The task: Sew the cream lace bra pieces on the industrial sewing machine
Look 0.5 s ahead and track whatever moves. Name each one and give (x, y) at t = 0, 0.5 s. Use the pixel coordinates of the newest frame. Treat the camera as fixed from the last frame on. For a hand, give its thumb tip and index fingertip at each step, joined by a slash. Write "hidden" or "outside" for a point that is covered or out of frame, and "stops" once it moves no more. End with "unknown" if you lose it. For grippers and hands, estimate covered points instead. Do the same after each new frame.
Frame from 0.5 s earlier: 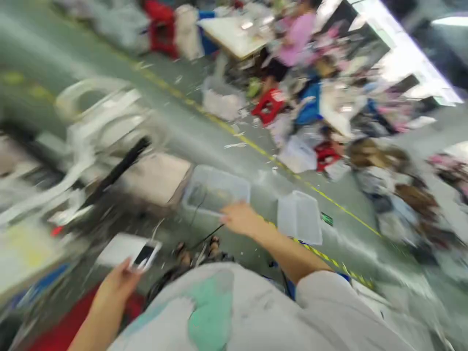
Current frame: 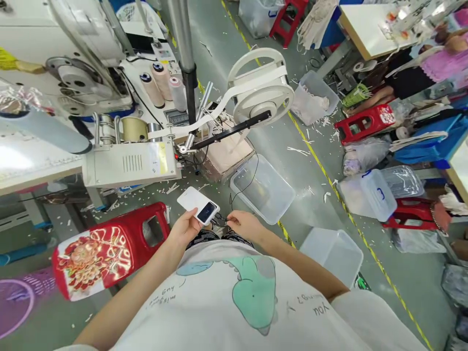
black cable: (235, 200) (248, 207)
right hand: (228, 222)/(225, 223) (211, 213)/(209, 212)

